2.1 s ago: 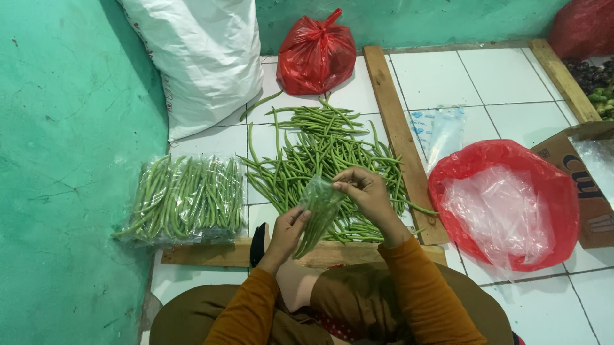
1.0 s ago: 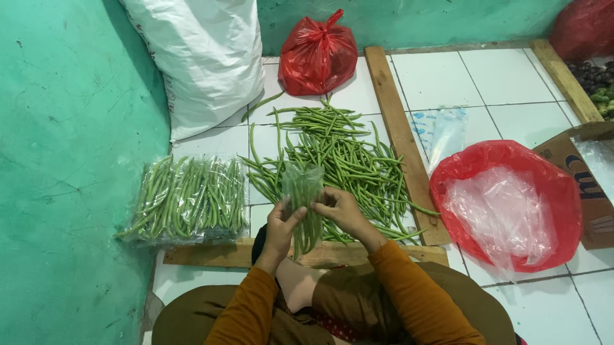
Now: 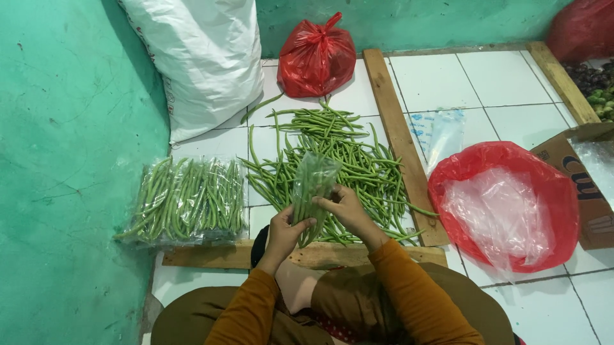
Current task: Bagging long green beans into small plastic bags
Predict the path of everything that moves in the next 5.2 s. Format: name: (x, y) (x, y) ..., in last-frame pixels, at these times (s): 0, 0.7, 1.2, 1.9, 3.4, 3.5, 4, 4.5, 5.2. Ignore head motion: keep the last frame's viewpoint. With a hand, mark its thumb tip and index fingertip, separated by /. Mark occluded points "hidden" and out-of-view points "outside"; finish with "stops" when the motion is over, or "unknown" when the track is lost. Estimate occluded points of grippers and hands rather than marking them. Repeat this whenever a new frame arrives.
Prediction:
clear plastic bag of green beans: (312, 196) (304, 194) (293, 190) (299, 188) (320, 198) (324, 201) (321, 203) (320, 209) (315, 211)
long green bean: hidden hidden hidden hidden (374, 175) (372, 177) (341, 185) (326, 202) hidden
left hand: (318, 218)/(312, 212) (298, 200)/(301, 211) (285, 201)/(286, 194) (292, 200)/(296, 204) (300, 211)/(301, 204) (305, 211)/(307, 205) (309, 214)/(306, 203) (312, 217)/(305, 207) (314, 216)/(311, 203)
right hand: (314, 200)/(314, 194) (320, 185)/(321, 178) (324, 202)/(321, 187) (331, 185)/(333, 184) (435, 145)/(428, 147) (429, 145)/(423, 146) (374, 157)/(371, 154) (345, 172)/(346, 167) (331, 181)/(324, 172)

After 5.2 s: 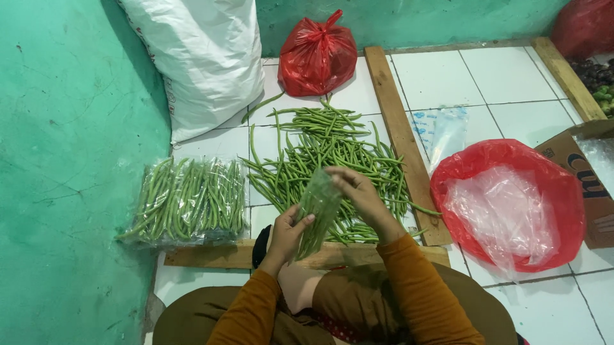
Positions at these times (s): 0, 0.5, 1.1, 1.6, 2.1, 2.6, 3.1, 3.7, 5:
clear plastic bag of green beans: (317, 211) (305, 207) (308, 204) (309, 203) (314, 206) (324, 197) (320, 191) (257, 201) (168, 206)
left hand: (315, 216)/(313, 203) (305, 206)/(300, 204) (314, 217)/(305, 200) (312, 214)/(304, 203) (309, 213)/(310, 206) (305, 211)/(305, 201) (306, 219)/(296, 200) (229, 240)/(219, 225) (172, 227)/(150, 211)
right hand: (332, 180)/(325, 171) (311, 205)/(312, 202) (313, 200)/(317, 198) (307, 208)/(312, 201) (299, 208)/(305, 203) (309, 195)/(315, 191) (315, 185)/(319, 187) (243, 199)/(244, 199) (154, 211)/(146, 201)

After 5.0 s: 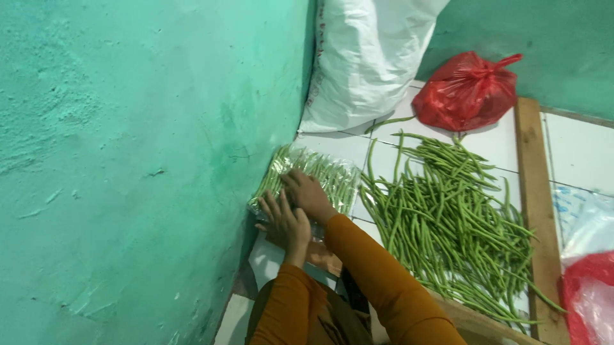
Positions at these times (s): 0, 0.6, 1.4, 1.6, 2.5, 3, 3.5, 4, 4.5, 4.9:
clear plastic bag of green beans: (275, 184) (256, 168) stops
small clear plastic bag: hidden hidden hidden hidden outside (527, 245) (462, 251) (462, 239) (474, 238) (450, 236)
left hand: (295, 212)/(281, 189) (363, 235)/(368, 211) (580, 325)/(602, 308) (586, 313)/(606, 306) outside (530, 277)/(522, 251) (449, 293)/(430, 249) (419, 250)/(415, 247) (421, 238)/(416, 239) (432, 252)/(428, 216)
right hand: (285, 191)/(280, 178) (468, 257)/(457, 235) (595, 301)/outside (590, 304)/outside outside (552, 251)/(549, 244) (496, 241)/(501, 227) (497, 237)/(495, 236) (527, 234)/(525, 232) (486, 243)/(487, 245)

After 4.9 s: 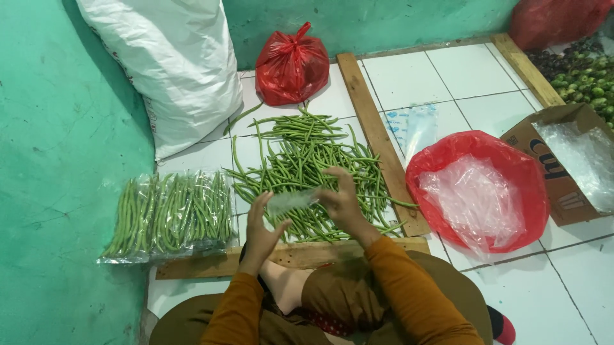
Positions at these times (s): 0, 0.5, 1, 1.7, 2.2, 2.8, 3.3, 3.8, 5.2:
small clear plastic bag: (292, 201) (291, 216) (289, 214) (288, 216) (286, 211) (283, 217) (292, 217) (288, 213) (292, 207)
long green bean: hidden hidden hidden hidden (335, 177) (335, 169) (308, 189) (288, 212) hidden
left hand: (288, 220)/(272, 193) (285, 214)/(288, 212) (285, 213)/(283, 211) (286, 215)/(282, 217) (282, 212)/(281, 213) (283, 214)/(280, 213) (285, 214)/(287, 205) (285, 215)/(279, 215) (298, 225)/(296, 221)
right hand: (316, 193)/(316, 195) (311, 194)/(299, 189) (339, 198)/(325, 176) (340, 196)/(334, 191) (344, 160)/(348, 154) (365, 152)/(372, 145) (326, 172)/(328, 163) (305, 188)/(302, 187) (306, 191)/(303, 189)

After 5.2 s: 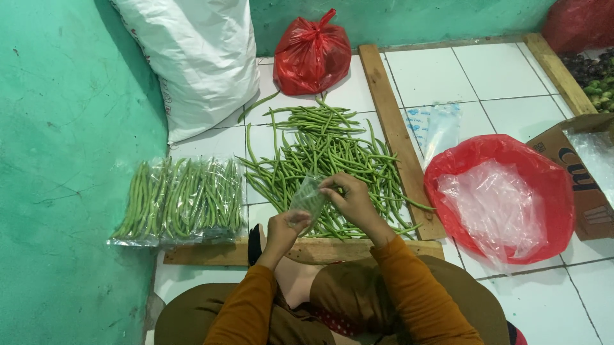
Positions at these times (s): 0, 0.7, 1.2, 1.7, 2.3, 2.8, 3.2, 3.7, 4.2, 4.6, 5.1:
small clear plastic bag: (307, 201) (309, 213) (298, 189) (297, 190) (299, 189) (298, 188) (298, 189) (298, 190) (302, 193) (312, 199) (318, 206)
long green bean: hidden hidden hidden hidden hidden hidden hidden (361, 171) (368, 162) (337, 179) (320, 207)
left hand: (311, 220)/(309, 216) (310, 222)/(307, 217) (308, 214)/(305, 207) (306, 215)/(301, 206) (303, 215)/(299, 207) (304, 215)/(298, 208) (303, 214)/(298, 208) (302, 214)/(297, 209) (303, 214)/(299, 209) (311, 220)/(307, 209) (318, 222)/(316, 211)
right hand: (324, 187)/(321, 184) (315, 200)/(317, 201) (344, 170)/(342, 164) (340, 195)/(340, 186) (337, 197)/(334, 182) (339, 202)/(348, 195) (347, 188)/(350, 188) (370, 154)/(372, 155) (411, 142)/(411, 141) (362, 155)/(371, 147) (330, 176)/(333, 175)

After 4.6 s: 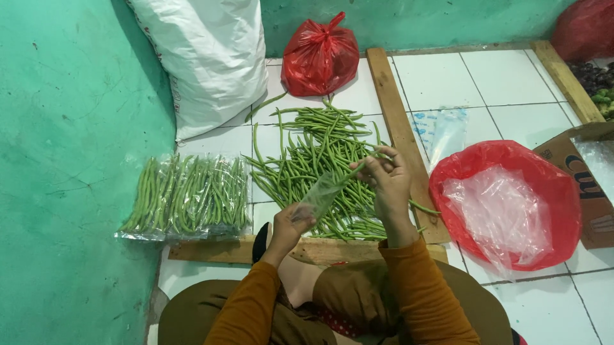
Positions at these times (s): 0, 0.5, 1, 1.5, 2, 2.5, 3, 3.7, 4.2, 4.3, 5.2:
small clear plastic bag: (318, 198) (323, 206) (319, 203) (312, 199) (317, 197) (299, 185) (296, 184) (299, 193) (301, 193) (303, 195) (317, 201)
long green bean: (343, 179) (325, 207) hidden hidden hidden hidden hidden hidden hidden hidden hidden
long green bean: hidden hidden hidden hidden hidden hidden hidden (358, 167) (372, 158) (381, 155) (343, 185)
left hand: (316, 220)/(312, 209) (323, 221)/(321, 211) (309, 206)/(315, 204) (300, 202)/(308, 201) (322, 222)/(317, 209) (303, 206)/(299, 201) (302, 205)/(298, 201) (303, 205)/(300, 202) (305, 206)/(302, 203) (306, 206)/(303, 204) (303, 201)/(316, 209)
right hand: (370, 155)/(378, 148) (337, 176)/(340, 175) (339, 190)/(340, 190) (329, 195)/(329, 190) (337, 183)/(334, 183) (349, 184)/(349, 176) (339, 198)/(338, 193) (372, 166)/(369, 164) (430, 149)/(433, 149) (442, 150)/(443, 151) (380, 151)/(382, 149)

